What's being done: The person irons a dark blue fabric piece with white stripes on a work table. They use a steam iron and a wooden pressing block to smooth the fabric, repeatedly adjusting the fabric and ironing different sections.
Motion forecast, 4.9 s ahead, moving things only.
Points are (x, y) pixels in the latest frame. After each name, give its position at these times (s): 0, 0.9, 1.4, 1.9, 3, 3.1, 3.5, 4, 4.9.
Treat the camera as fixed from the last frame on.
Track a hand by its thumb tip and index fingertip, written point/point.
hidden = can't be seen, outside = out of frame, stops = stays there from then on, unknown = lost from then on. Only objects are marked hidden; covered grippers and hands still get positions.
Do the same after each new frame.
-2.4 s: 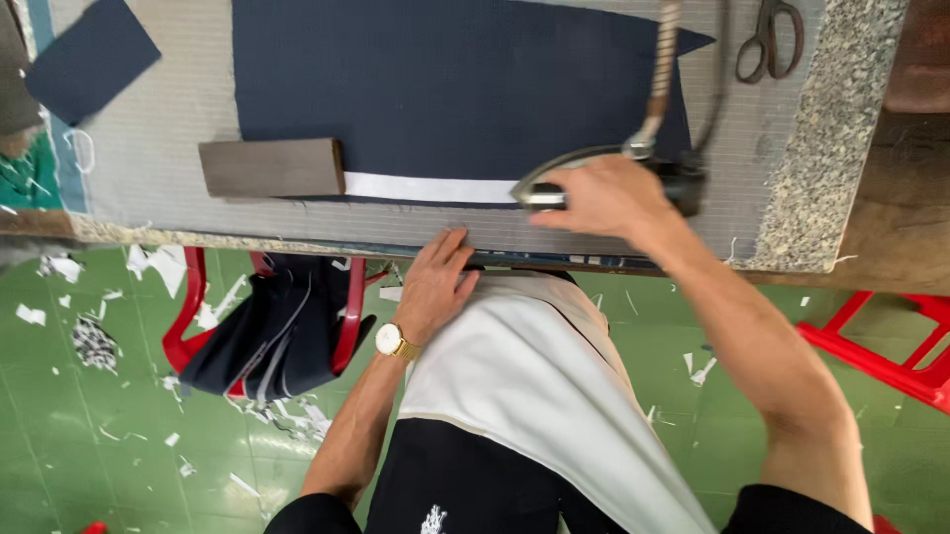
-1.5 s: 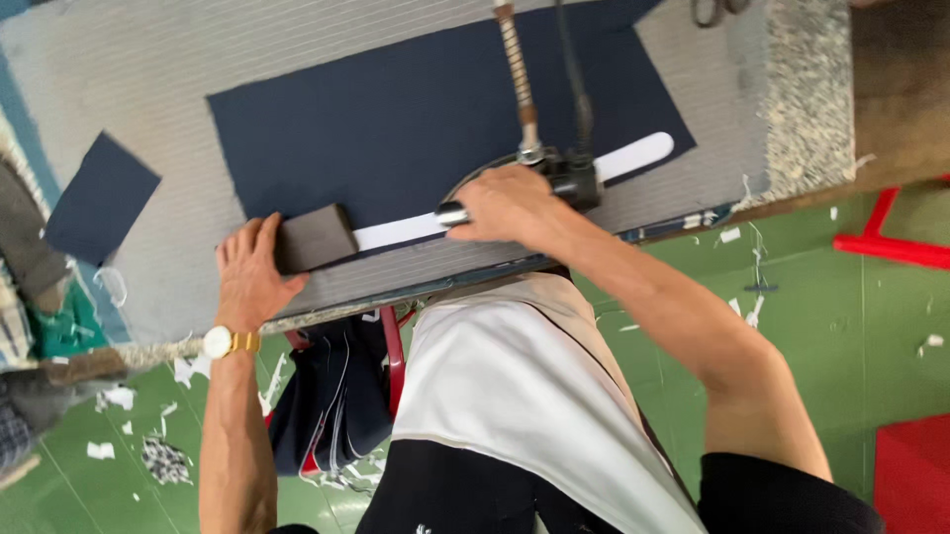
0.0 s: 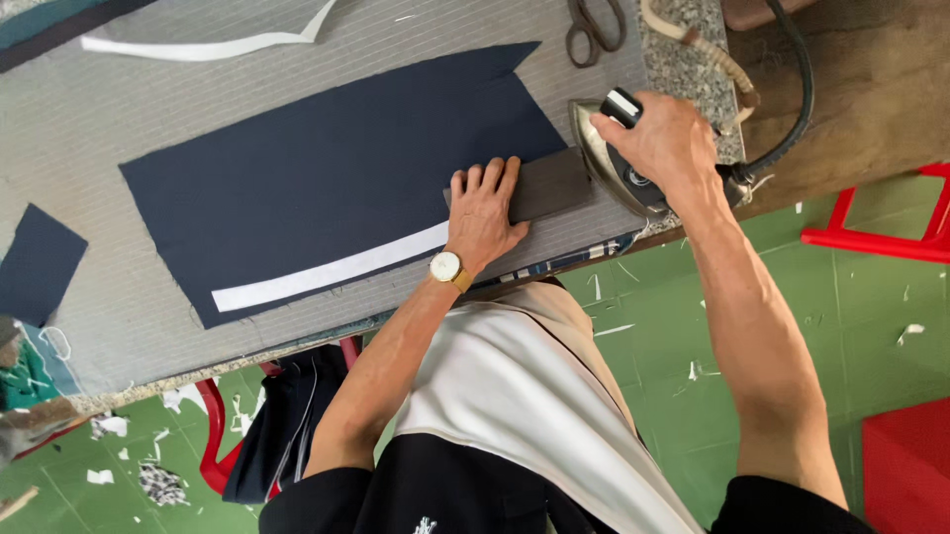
steam iron: (638, 160) (352, 249) (223, 205) (457, 152) (211, 303) (196, 305) (183, 307) (192, 307) (525, 195)
wooden pressing block: (522, 188) (193, 273) (108, 256) (124, 275) stops
left hand: (527, 224)/(515, 160) (210, 307)/(143, 287) (113, 283)/(66, 276) (242, 291)/(215, 270) (164, 359)/(159, 350) (153, 367)/(148, 363) (161, 370)/(150, 364) (150, 383)/(157, 390) (142, 394)/(161, 396)
right hand: (595, 117)/(625, 118) (298, 287)/(322, 247) (126, 207)/(178, 190) (412, 90)/(448, 116) (160, 350)/(185, 324) (144, 353)/(168, 326) (135, 358)/(158, 326) (142, 356)/(165, 323) (483, 225)/(497, 202)

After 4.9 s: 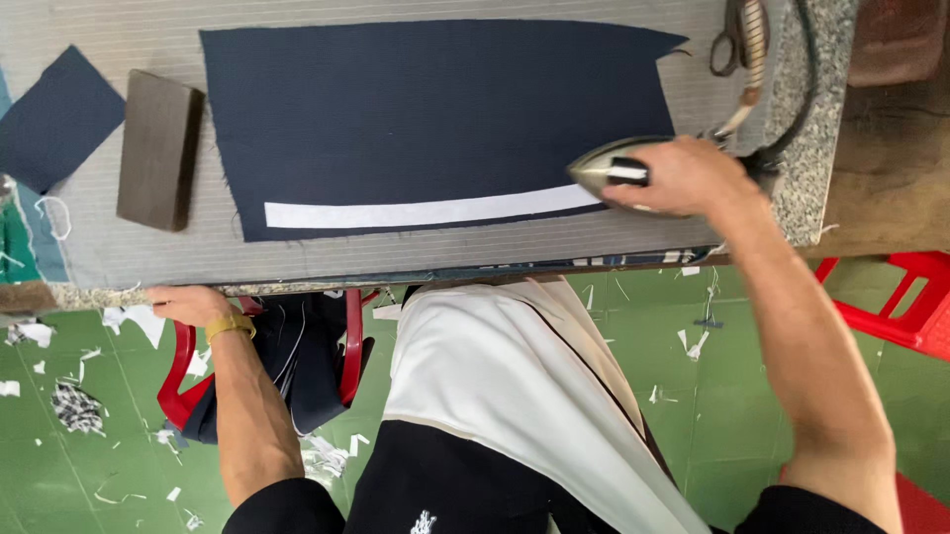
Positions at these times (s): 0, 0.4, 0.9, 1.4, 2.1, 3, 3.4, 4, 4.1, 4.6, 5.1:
steam iron: (661, 175) (674, 169) (389, 214) (249, 214) (471, 208) (628, 184) (388, 209) (242, 208) (244, 208) (473, 165) (647, 173)
right hand: (609, 195)/(619, 177) (628, 200)/(666, 190) (333, 260)/(362, 232) (181, 253)/(211, 225) (406, 241)/(446, 226) (584, 207)/(617, 195) (327, 246)/(362, 225) (154, 245)/(211, 212) (156, 239)/(215, 221) (414, 112)/(461, 128) (616, 142)/(656, 157)

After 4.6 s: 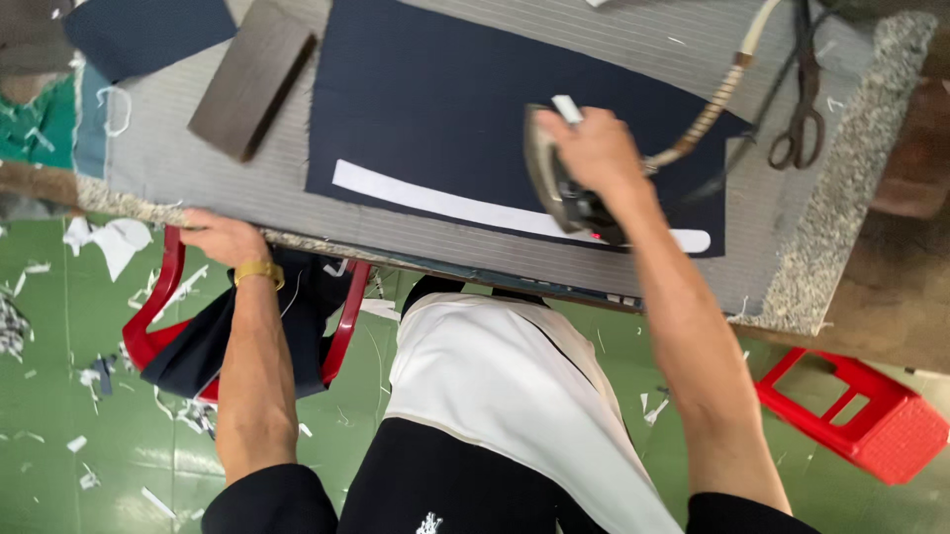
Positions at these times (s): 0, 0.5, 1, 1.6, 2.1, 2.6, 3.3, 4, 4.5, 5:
steam iron: (573, 175) (721, 226) (540, 201) (350, 163) (519, 198) (741, 241) (753, 247) (504, 220) (714, 257) (780, 258)
wooden pressing block: (252, 80) (252, 80) (252, 80) (252, 80) (261, 69) (472, 156) (506, 96) (454, 38) (453, 39) (447, 43)
left hand: (183, 214)/(183, 224) (184, 217)/(188, 224) (187, 213)/(175, 225) (189, 212)/(171, 231) (292, 116)/(235, 65) (478, 197)/(485, 152) (501, 136)/(537, 96) (463, 78)/(480, 40) (465, 81)/(480, 41) (467, 96)/(484, 45)
right hand: (541, 112)/(568, 140) (703, 191)/(729, 214) (474, 225)/(508, 213) (260, 183)/(302, 162) (439, 213)/(459, 200) (712, 199)/(727, 219) (699, 223)/(719, 236) (424, 227)/(460, 225) (652, 242)/(665, 243) (720, 244)/(733, 242)

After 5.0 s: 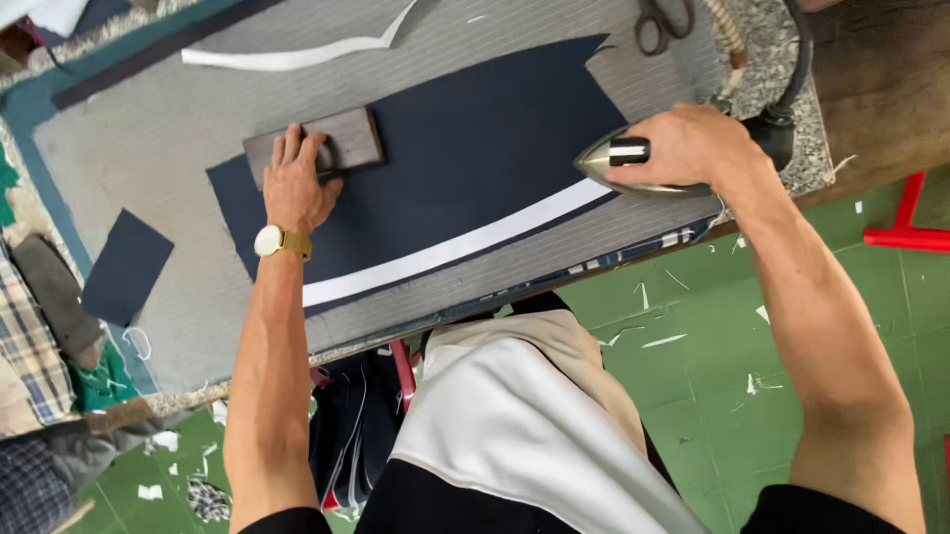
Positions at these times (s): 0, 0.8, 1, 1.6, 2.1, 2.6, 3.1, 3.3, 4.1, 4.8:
steam iron: (675, 156) (460, 235) (371, 268) (305, 284) (305, 284) (306, 285) (311, 286) (342, 282) (536, 213) (540, 207)
wooden pressing block: (313, 148) (310, 148) (313, 146) (314, 151) (312, 150) (313, 149) (317, 146) (316, 146) (383, 257) (302, 281)
left hand: (338, 185)/(323, 140) (313, 182)/(314, 139) (307, 175)/(315, 138) (309, 174)/(318, 138) (308, 176)/(318, 139) (308, 179)/(319, 143) (319, 182)/(317, 138) (321, 191)/(317, 142) (373, 284)/(378, 252) (307, 311)/(302, 275)
right hand: (601, 181)/(629, 164) (399, 287)/(402, 256) (314, 324)/(337, 297) (244, 339)/(267, 310) (239, 334)/(267, 308) (238, 333)/(268, 309) (244, 335)/(270, 310) (281, 334)/(303, 305) (474, 249)/(495, 210) (471, 249)/(505, 235)

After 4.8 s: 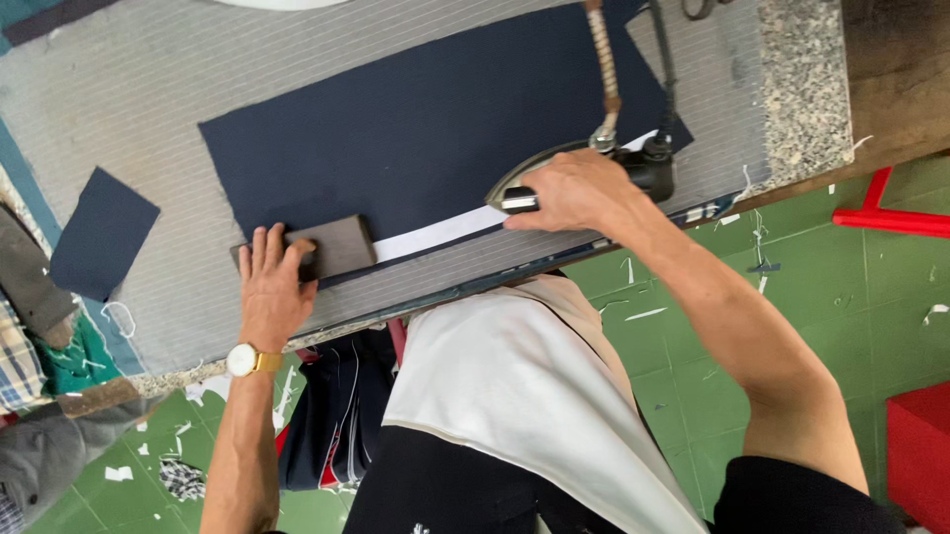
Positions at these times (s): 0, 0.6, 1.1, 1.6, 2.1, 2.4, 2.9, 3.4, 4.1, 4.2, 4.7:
steam iron: (582, 178) (698, 137) (749, 124) (754, 124) (752, 120) (751, 124) (743, 124) (743, 128) (735, 126) stops
wooden pressing block: (304, 254) (399, 237) (594, 177) (357, 129) (142, 88) stops
white strip with pointed end: (346, 2) (346, 2) (346, 2) (346, 2) (346, 2) (447, 20) (461, 190) (463, 173) (469, 191) (469, 188) (453, 201)
left hand: (313, 285)/(309, 246) (403, 268)/(404, 232) (579, 213)/(594, 170) (364, 176)/(354, 125) (406, 10)/outside (443, 27)/(438, 28) (443, 191)/(439, 193) (482, 191)/(470, 161) (538, 216)/(506, 178) (524, 222)/(489, 186) (424, 249)/(388, 224)
right hand: (507, 221)/(539, 206) (624, 162)/(651, 167) (693, 93)/(730, 115) (699, 93)/(740, 117) (697, 97)/(721, 102) (696, 104)/(724, 108) (693, 94)/(720, 96) (693, 96)/(734, 114) (697, 86)/(731, 95) (701, 78)/(742, 96) (715, 68)/(750, 86)

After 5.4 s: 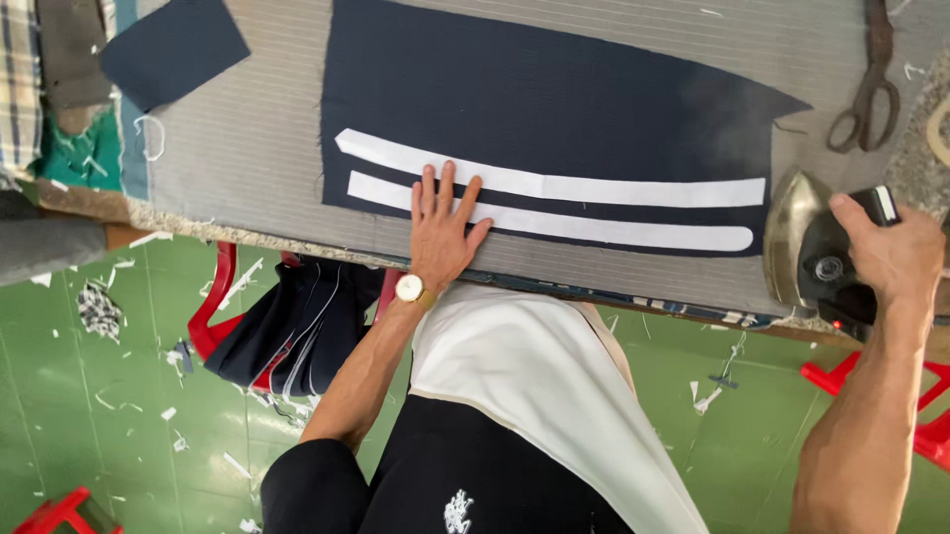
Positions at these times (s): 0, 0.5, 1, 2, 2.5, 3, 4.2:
steam iron: (824, 249) (834, 251) (846, 251) (856, 255) (858, 253) (830, 256) (783, 210)
white strip with pointed end: (545, 185) (565, 185) (549, 183) stops
left hand: (492, 220)/(479, 178) (584, 240)/(585, 190) (597, 248)/(597, 195) (689, 261)/(700, 206) (682, 260)/(697, 205) (681, 261)/(690, 204) (600, 244)/(595, 195)
right hand: (839, 198)/(853, 236) (845, 198)/(859, 228) (852, 200)/(856, 219) (856, 200)/(860, 229) (858, 198)/(864, 223) (787, 232)/(811, 221) (698, 209)/(721, 196)

